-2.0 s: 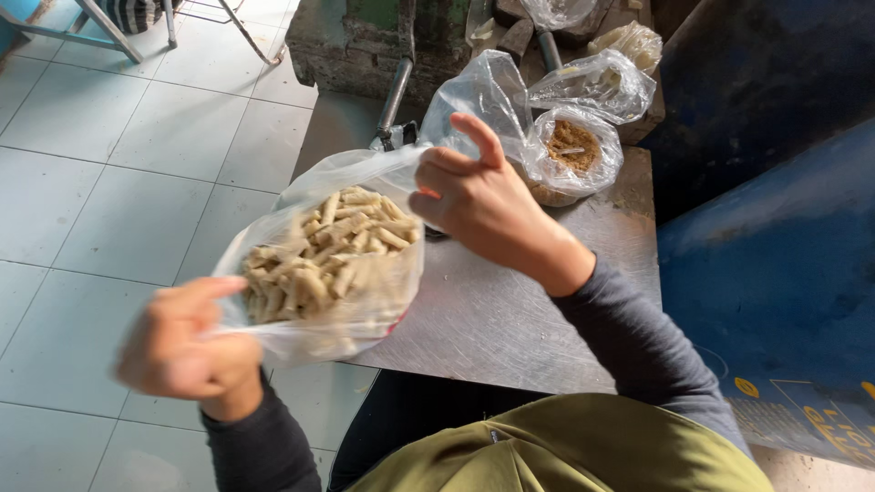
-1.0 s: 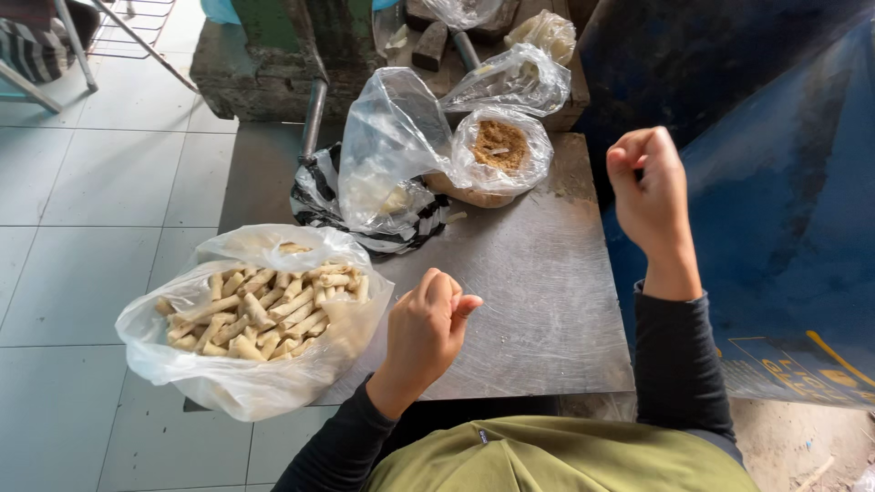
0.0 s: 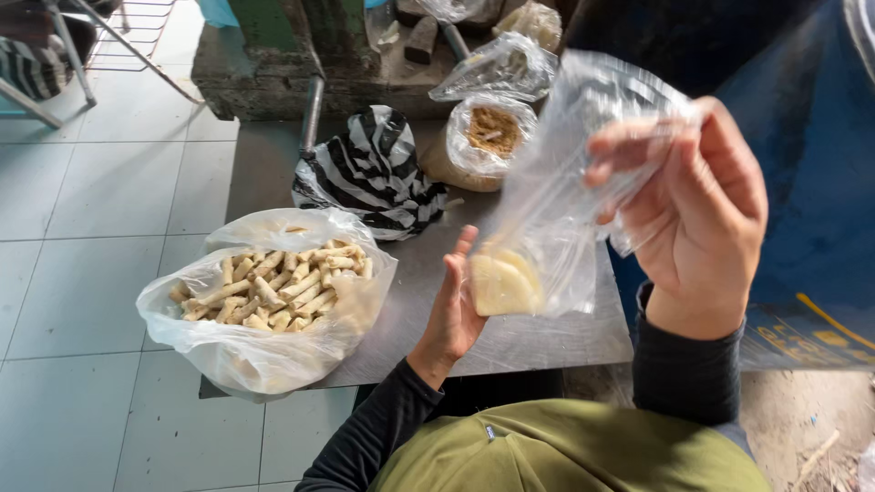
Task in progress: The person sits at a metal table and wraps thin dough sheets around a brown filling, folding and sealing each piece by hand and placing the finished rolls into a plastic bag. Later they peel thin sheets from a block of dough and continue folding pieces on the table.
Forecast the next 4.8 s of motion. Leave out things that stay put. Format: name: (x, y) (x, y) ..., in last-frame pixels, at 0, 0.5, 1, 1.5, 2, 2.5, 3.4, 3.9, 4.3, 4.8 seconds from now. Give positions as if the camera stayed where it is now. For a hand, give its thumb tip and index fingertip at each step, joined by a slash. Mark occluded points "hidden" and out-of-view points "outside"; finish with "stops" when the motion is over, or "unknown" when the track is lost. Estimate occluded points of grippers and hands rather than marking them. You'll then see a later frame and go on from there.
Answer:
clear plastic bag of dough sheets: (561, 205) (622, 270) (598, 338) (594, 352) (580, 349) (550, 293) (523, 278) (448, 262) (352, 142) (385, 187)
stack of pale dough sheets: (506, 280) (520, 305) (486, 286) (492, 299) (497, 311) (579, 286) (522, 252) (546, 296) (569, 307) (500, 329)
left hand: (442, 263)/(478, 235) (457, 283)/(529, 285) (457, 279)/(486, 256) (482, 305)/(497, 273) (477, 311)/(495, 272) (458, 256)/(470, 248) (530, 349)/(536, 325) (421, 235)/(420, 222) (364, 151)/(320, 136) (460, 199)/(432, 163)
right hand: (693, 146)/(671, 147) (775, 247)/(739, 243) (555, 319)/(543, 305) (511, 335)/(494, 308) (515, 343)/(507, 313) (568, 316)/(567, 295) (531, 278)/(525, 243) (541, 307)/(532, 279) (562, 313)/(560, 284) (503, 338)/(490, 312)

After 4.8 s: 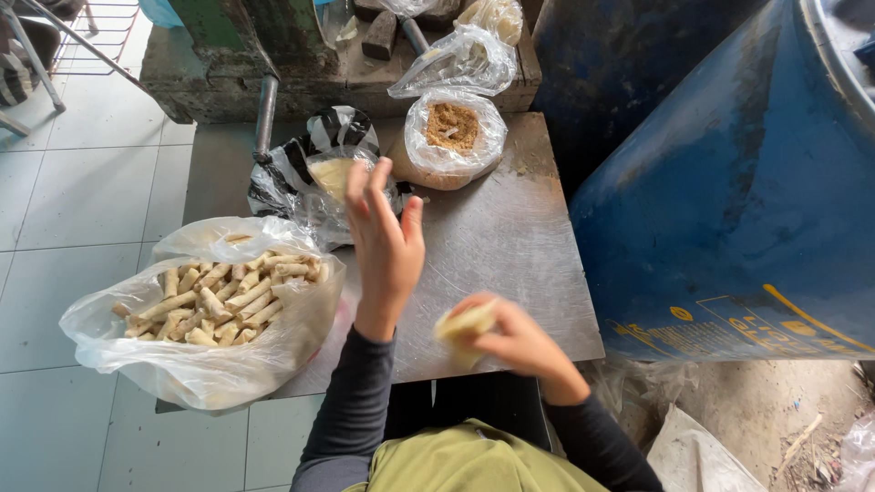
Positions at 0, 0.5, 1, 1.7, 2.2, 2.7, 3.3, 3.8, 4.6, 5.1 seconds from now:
stack of pale dough sheets: (466, 329) hidden hidden (531, 194) (598, 175) (618, 224) (511, 284) (476, 231) (459, 230) (463, 243)
left hand: (417, 200)/(383, 163) (421, 277)/(406, 241) (414, 290)/(403, 265) (442, 275)/(436, 248) (436, 269)/(431, 248) (451, 223)/(452, 210) (459, 227)/(489, 236) (442, 214)/(473, 222) (464, 245)/(460, 219) (459, 241)/(458, 231)
right hand: (469, 339)/(456, 313) (390, 384)/(383, 358) (397, 283)/(401, 270) (537, 184)/(550, 186) (591, 174)/(611, 176) (609, 221)/(624, 223) (522, 288)/(520, 270) (481, 216)/(475, 190) (476, 231)/(477, 226) (479, 230)/(479, 230)

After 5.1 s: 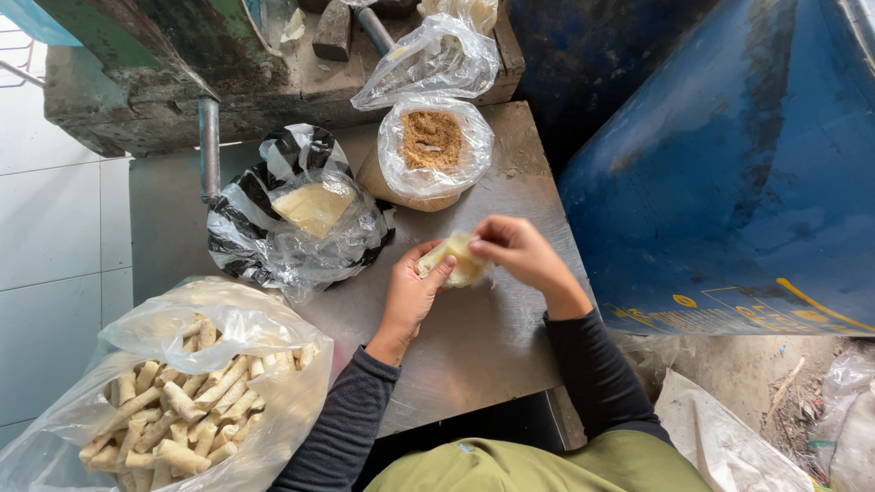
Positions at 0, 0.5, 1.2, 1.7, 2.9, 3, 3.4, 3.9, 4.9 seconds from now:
stack of pale dough sheets: (455, 261) (453, 256) (457, 254) (452, 263) (452, 268) (454, 266) (452, 268) (446, 265) (438, 275)
thin dough sheet: (468, 251) (507, 188) (512, 194) stops
thin dough sheet: hidden hidden hidden hidden hidden (461, 238) (489, 217) (492, 223) (461, 223)
left hand: (451, 259)/(447, 245) (446, 256)/(447, 242) (427, 246)/(451, 242) (448, 262)/(455, 246) (453, 260)/(455, 252) (456, 261)/(455, 250) (455, 266)/(455, 252) (447, 261)/(440, 248) (456, 222)/(457, 219)
right hand: (472, 247)/(471, 245) (514, 203)/(505, 194) (482, 231)/(486, 207) (480, 274)/(479, 266) (469, 254)/(468, 246) (473, 245)/(470, 242) (494, 225)/(482, 213) (501, 212)/(482, 205) (476, 229)/(480, 205)

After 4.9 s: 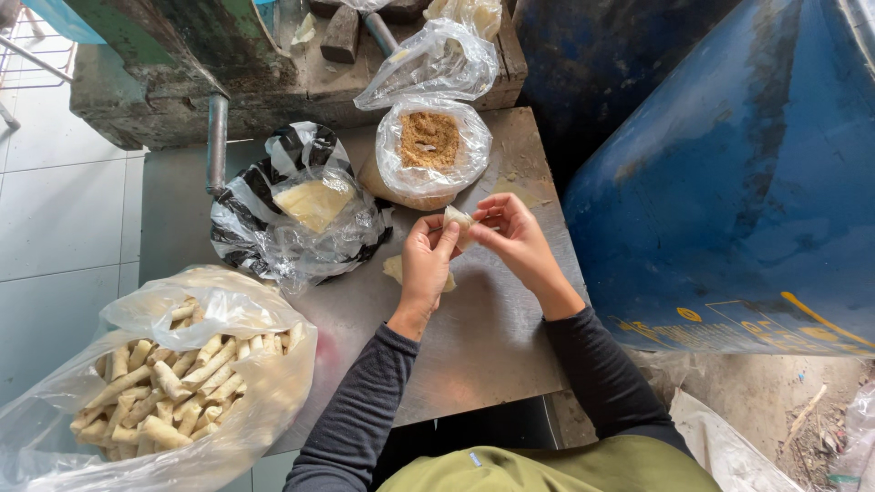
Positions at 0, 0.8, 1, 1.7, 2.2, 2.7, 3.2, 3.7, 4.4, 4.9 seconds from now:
stack of pale dough sheets: (417, 272) (417, 272) (417, 272) (417, 272) (417, 272) (426, 268) (431, 263) (430, 250) (431, 254) (440, 257)
thin dough sheet: (458, 224) (462, 238) (460, 242) (503, 199) (502, 199) (503, 202) (506, 199) (506, 199) (506, 199) hidden
left hand: (454, 224)/(456, 221) (461, 239)/(451, 216) (461, 245)/(451, 219) (415, 252)/(399, 236) (417, 261)/(392, 246) (429, 270)/(401, 257) (440, 268)/(421, 258) (443, 279)/(451, 246) (446, 264)/(449, 248) (433, 256)/(440, 247)
right hand: (473, 231)/(479, 207) (471, 235)/(463, 235) (473, 240)/(470, 242) (526, 204)/(511, 193) (519, 213)/(504, 204) (524, 219)/(502, 206) (482, 255)/(478, 236) (456, 266)/(454, 257) (455, 266)/(457, 257) (527, 208)/(517, 202)

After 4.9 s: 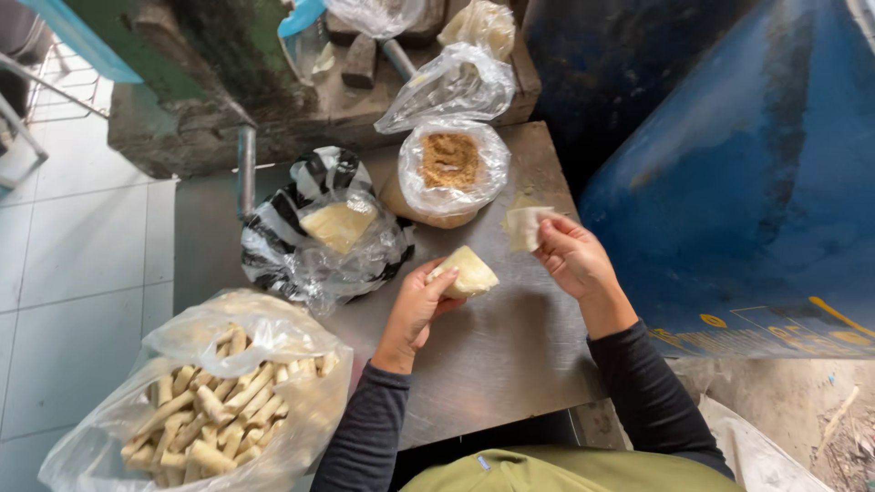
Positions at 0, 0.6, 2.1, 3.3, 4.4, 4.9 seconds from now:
left hand: (454, 271)/(460, 262) (445, 264)/(453, 256) (470, 279)/(470, 257) (447, 260)/(465, 250) (474, 286)/(481, 264) (472, 283)/(478, 260)
right hand: (545, 221)/(535, 215) (531, 237)/(526, 219) (485, 268)/(480, 268) (537, 242)/(524, 229) (553, 218)/(556, 212) (529, 241)/(532, 241)

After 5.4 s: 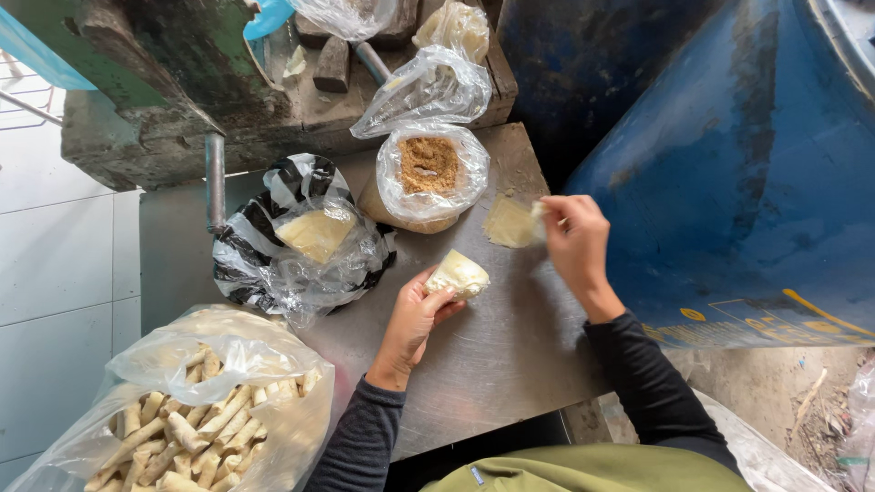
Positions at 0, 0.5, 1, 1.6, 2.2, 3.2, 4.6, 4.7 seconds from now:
thin dough sheet: (530, 219) (508, 220) (510, 220) (512, 225) (512, 225) hidden hidden hidden
left hand: (452, 286)/(457, 264) (450, 287)/(456, 263) (453, 286)/(458, 262) (469, 299)/(468, 266) (468, 290)/(467, 278) (451, 278)/(456, 265) (463, 287)/(464, 269) (463, 287)/(465, 270)
right hand: (547, 210)/(546, 202) (509, 243)/(508, 239) (501, 245)/(503, 236) (479, 280)/(475, 279) (473, 301)/(476, 293) (521, 255)/(510, 246) (527, 265)/(515, 256) (525, 266)/(512, 257)

